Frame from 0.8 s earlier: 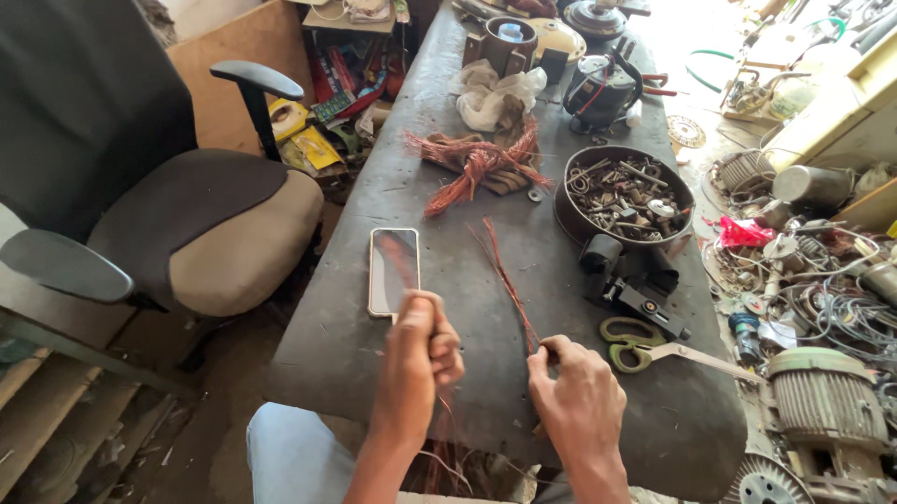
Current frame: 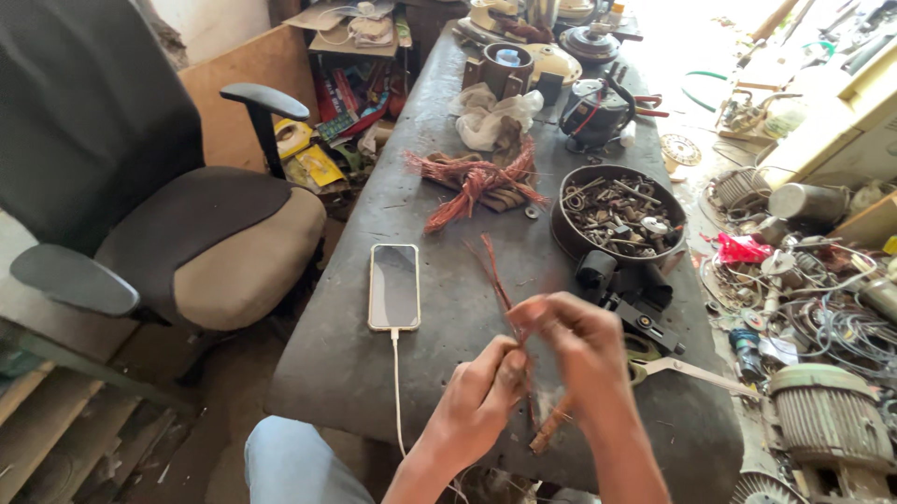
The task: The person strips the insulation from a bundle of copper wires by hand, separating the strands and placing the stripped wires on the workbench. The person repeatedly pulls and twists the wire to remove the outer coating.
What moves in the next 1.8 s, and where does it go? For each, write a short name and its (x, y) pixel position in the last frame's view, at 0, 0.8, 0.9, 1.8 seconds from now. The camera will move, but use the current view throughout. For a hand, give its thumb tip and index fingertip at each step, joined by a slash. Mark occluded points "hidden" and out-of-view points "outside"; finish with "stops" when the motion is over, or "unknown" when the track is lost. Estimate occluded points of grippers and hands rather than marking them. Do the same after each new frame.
bundle of copper wire strands: (521, 343) (529, 334) (530, 337) (501, 313)
left hand: (517, 357)/(523, 373) (507, 390)/(514, 422) (501, 393)/(505, 427) (496, 383)/(499, 397)
right hand: (536, 308)/(518, 313) (560, 248)/(547, 258) (558, 248)/(544, 258) (505, 311)/(493, 323)

